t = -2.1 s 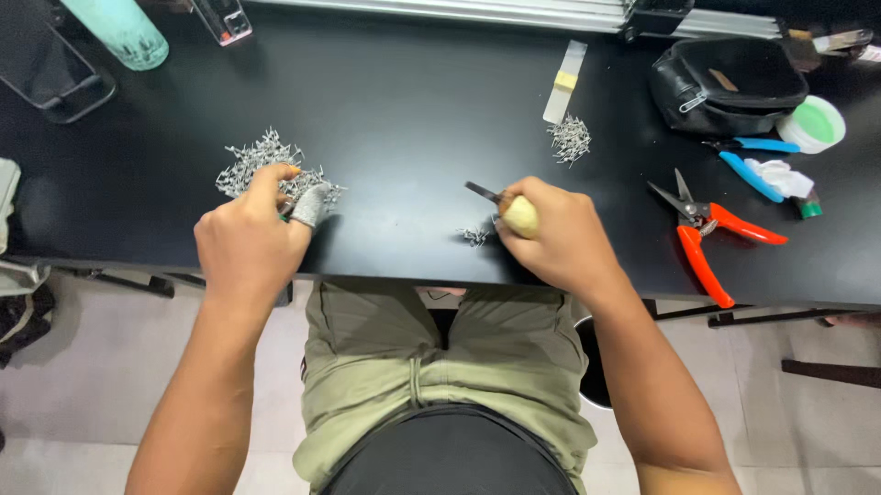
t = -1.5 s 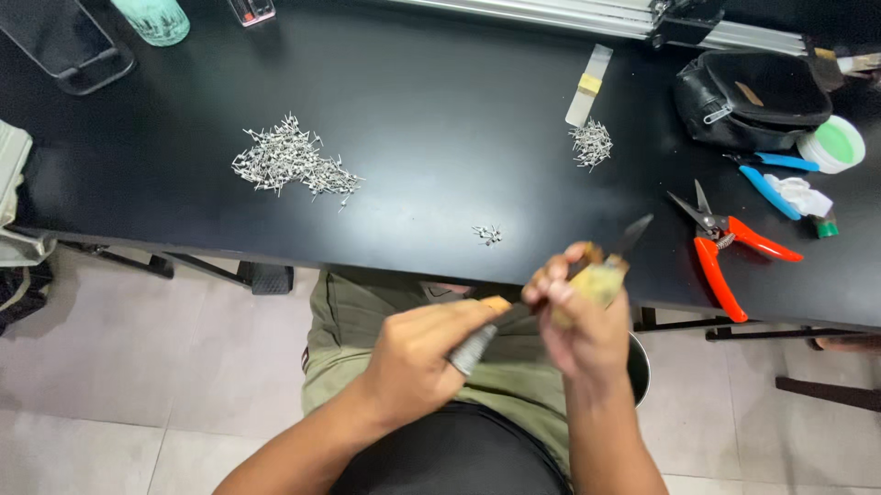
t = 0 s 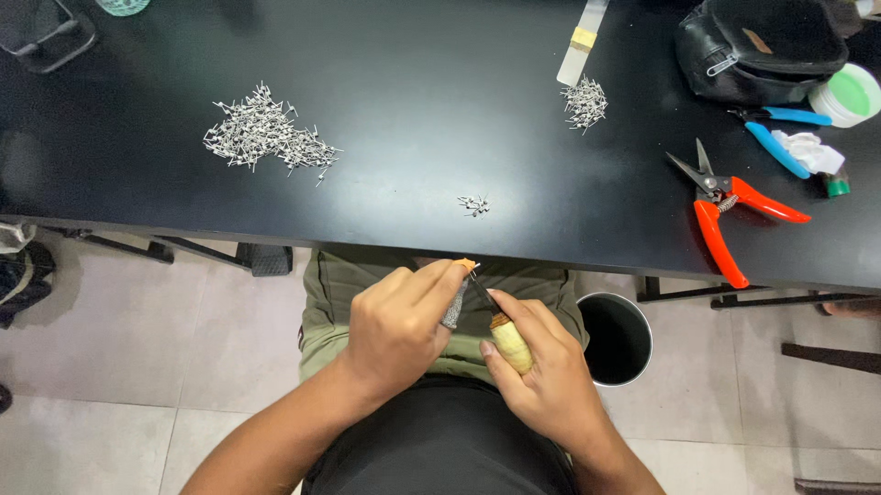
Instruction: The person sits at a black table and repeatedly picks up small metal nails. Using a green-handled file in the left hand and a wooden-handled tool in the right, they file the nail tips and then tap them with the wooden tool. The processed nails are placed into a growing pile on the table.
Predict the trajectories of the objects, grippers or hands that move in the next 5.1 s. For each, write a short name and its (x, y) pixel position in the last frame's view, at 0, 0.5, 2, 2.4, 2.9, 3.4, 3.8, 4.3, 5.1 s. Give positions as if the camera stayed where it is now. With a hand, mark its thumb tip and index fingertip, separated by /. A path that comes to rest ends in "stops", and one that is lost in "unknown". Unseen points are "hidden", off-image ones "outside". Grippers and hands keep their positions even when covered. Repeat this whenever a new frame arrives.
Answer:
pliers with cream padded handle: (507, 336) (501, 338) (509, 336) (507, 340) (503, 345) (509, 346) (531, 379) (518, 386) (518, 385)
small metal nail: (474, 271) (466, 275) (460, 272) (468, 281) (463, 287) (460, 338) (455, 408) (448, 405) (457, 394)
left hand: (426, 296)/(465, 265) (424, 304)/(462, 272) (446, 296)/(455, 275) (418, 316)/(457, 292) (452, 299)/(460, 297) (442, 316)/(451, 297) (440, 405)/(428, 412) (433, 407)/(431, 408) (443, 396)/(438, 396)
right hand: (488, 345)/(492, 292) (484, 347)/(485, 294) (487, 349)/(488, 295) (486, 353)/(483, 300) (487, 356)/(482, 306) (502, 353)/(495, 303) (527, 384)/(515, 371) (508, 390)/(492, 375) (527, 391)/(509, 363)

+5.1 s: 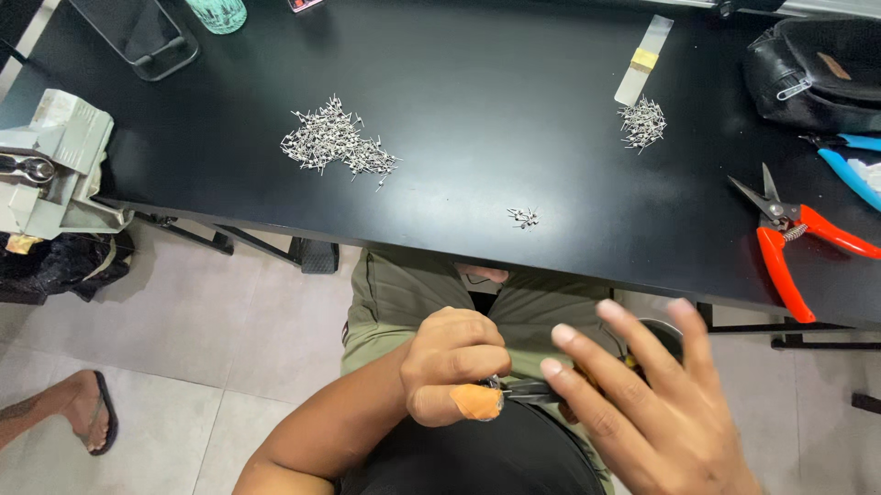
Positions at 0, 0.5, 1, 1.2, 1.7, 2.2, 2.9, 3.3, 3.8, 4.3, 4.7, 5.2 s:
pliers with cream padded handle: (562, 389) (665, 314) (555, 207) (549, 208) (643, 170) (644, 245) (616, 309) (561, 341) (556, 342) stops
green-handled tool: hidden hidden (333, 173) (316, 172) (461, 291) (510, 294) (515, 318) (479, 292) (482, 299) hidden hidden hidden
small metal nail: hidden hidden hidden hidden hidden hidden (551, 307) (524, 268) (529, 283) (527, 282) stops
left hand: (487, 391)/(482, 392) (450, 311)/(447, 301) (350, 163)/(344, 134) (337, 162)/(330, 125) (497, 286)/(501, 259) (515, 294)/(542, 270) (523, 321)/(551, 300) (514, 296)/(530, 270) (519, 302)/(534, 277) (521, 287)/(529, 298) (497, 297)/(526, 290) (507, 288)/(522, 271)
right hand: (571, 397)/(554, 367) (624, 292)/(652, 259) (544, 229)/(544, 203) (541, 232)/(542, 204) (577, 186)/(606, 159) (581, 257)/(608, 222) (560, 308)/(580, 291) (538, 350)/(550, 292) (533, 349)/(541, 299) (536, 343)/(546, 296) (534, 342)/(543, 295) (529, 346)/(540, 294)

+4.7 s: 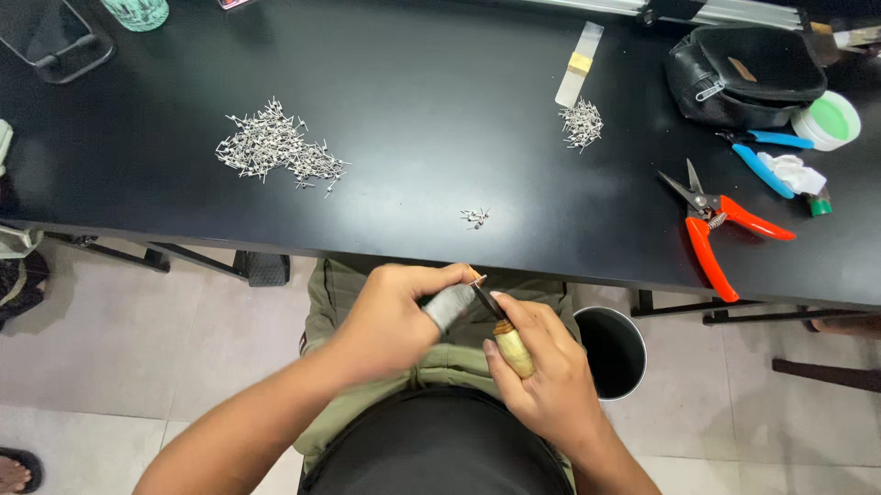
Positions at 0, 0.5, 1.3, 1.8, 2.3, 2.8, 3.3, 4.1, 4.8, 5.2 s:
pliers with cream padded handle: (508, 338) (506, 342) (507, 346) (516, 345) (507, 347) (500, 348) (532, 351) (523, 375) (531, 343) (504, 349)
green-handled tool: hidden hidden (429, 302) (432, 311) (435, 320) hidden hidden hidden (438, 309) (427, 289)
small metal nail: (479, 281) (478, 279) (477, 287) (476, 283) (462, 294) (466, 293) (462, 322) (453, 393) (478, 288) (472, 281)
left hand: (453, 302)/(480, 292) (461, 292)/(475, 275) (465, 305)/(481, 288) (451, 300)/(467, 284) (461, 307)/(456, 283) (458, 304)/(463, 295) (457, 380)/(459, 365) (438, 393)/(432, 398) (440, 292)/(468, 297) (459, 297)/(477, 281)
right hand: (491, 343)/(497, 296) (487, 347)/(494, 296) (486, 358)/(487, 309) (494, 357)/(494, 303) (492, 359)/(488, 310) (493, 357)/(490, 308) (533, 359)/(517, 343) (513, 378)/(498, 364) (505, 351)/(519, 299) (481, 361)/(487, 306)

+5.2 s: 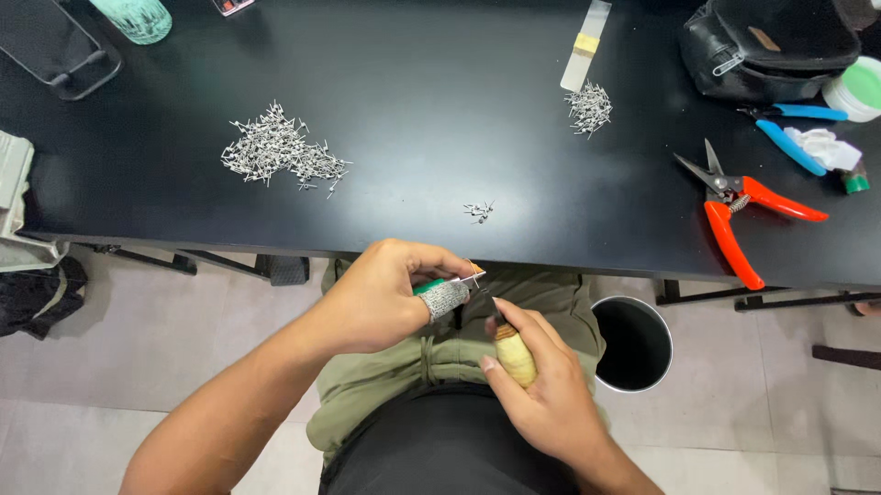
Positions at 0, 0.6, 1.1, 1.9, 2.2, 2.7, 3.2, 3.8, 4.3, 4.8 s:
pliers with cream padded handle: (511, 346) (510, 353) (500, 354) (582, 253) (484, 235) (522, 207) (624, 153) (611, 258) (582, 300) (548, 309)
green-handled tool: (429, 287) (431, 301) (430, 292) (394, 255) (300, 194) (347, 242) (404, 283) (446, 304) (481, 322) (448, 317)
small metal nail: (475, 278) (485, 286) (476, 287) (433, 239) hidden hidden hidden hidden hidden hidden
left hand: (461, 295)/(481, 278) (474, 297)/(487, 291) (444, 301)/(480, 287) (398, 258)/(430, 249) (290, 205)/(321, 157) (373, 231)/(383, 202) (435, 277)/(446, 253) (485, 311)/(509, 283) (476, 331)/(509, 303) (496, 314)/(508, 297)
right hand: (488, 359)/(493, 303) (487, 360)/(497, 306) (480, 364)/(484, 312) (535, 274)/(562, 215) (504, 250)/(478, 231) (513, 226)/(505, 196) (553, 177)/(582, 136) (559, 273)/(583, 238) (525, 305)/(552, 284) (506, 324)/(538, 266)

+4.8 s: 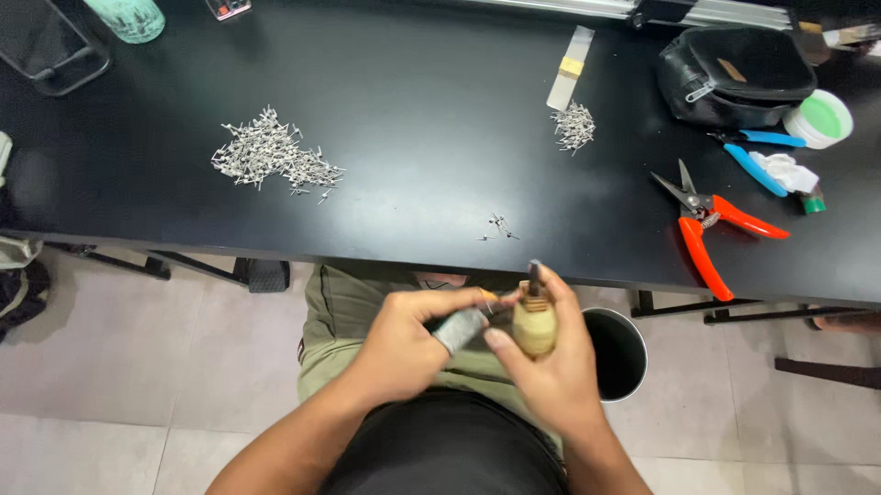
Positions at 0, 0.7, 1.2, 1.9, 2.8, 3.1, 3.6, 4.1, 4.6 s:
pliers with cream padded handle: (534, 316) (503, 352) (502, 345) (497, 349) (502, 352) (509, 352) (507, 349) (501, 356) (525, 337)
green-handled tool: (438, 323) (429, 315) hidden hidden (425, 309) (425, 311) hidden hidden hidden
small metal nail: (490, 307) (470, 296) (469, 289) (467, 291) (472, 297) (466, 288) (468, 290) (461, 300) hidden
left hand: (485, 320)/(496, 305) (466, 314)/(476, 290) (464, 298)/(474, 300) (460, 300)/(472, 297) (456, 314)/(474, 294) (453, 308)/(465, 284) (422, 332)/(460, 297) (453, 310)/(458, 309) (444, 350)/(449, 329)
right hand: (493, 331)/(525, 275) (483, 362)/(484, 313) (486, 353)/(486, 306) (480, 356)/(482, 307) (483, 364)/(484, 315) (490, 363)/(488, 313) (487, 362)/(484, 311) (485, 366)/(479, 318) (526, 353)/(510, 322)

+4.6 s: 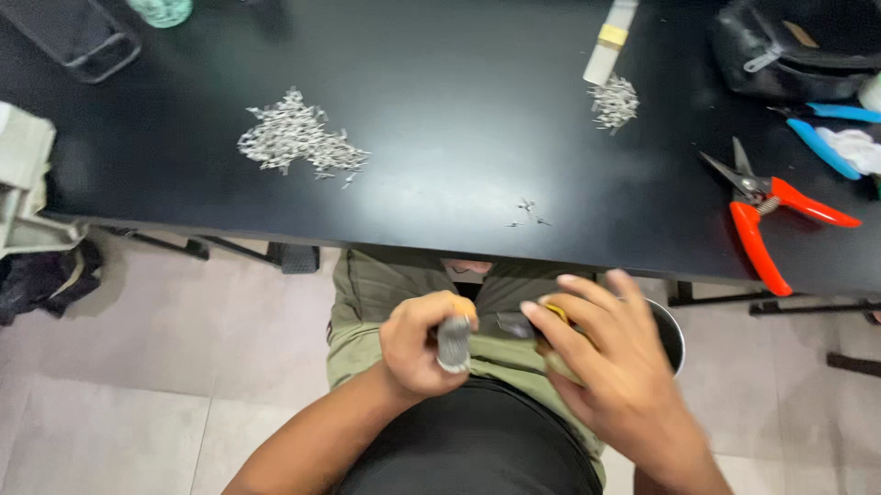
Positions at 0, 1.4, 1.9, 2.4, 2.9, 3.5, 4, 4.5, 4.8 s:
pliers with cream padded handle: (548, 327) (584, 244) (549, 200) (605, 294) (527, 329) (556, 296) (554, 313) (552, 313) (539, 304)
green-handled tool: hidden (314, 198) (320, 184) (385, 243) (444, 296) (447, 300) (449, 304) (453, 320) (451, 314)
small metal nail: hidden hidden hidden (537, 301) (491, 269) (506, 280) (493, 279) (503, 297) (499, 290)
left hand: (463, 339)/(467, 317) (336, 177)/(324, 154) (348, 174)/(342, 136) (493, 306)/(527, 295) (481, 293)/(495, 264) (463, 309)/(498, 278) (480, 302)/(494, 283) (497, 317)/(504, 305) (492, 311)/(505, 290)
right hand: (549, 343)/(532, 311) (550, 251)/(564, 218) (526, 206)/(532, 190) (551, 294)/(570, 273) (505, 336)/(519, 276) (539, 310)/(537, 259) (527, 325)/(537, 265) (516, 324)/(533, 272) (508, 311)/(522, 259)

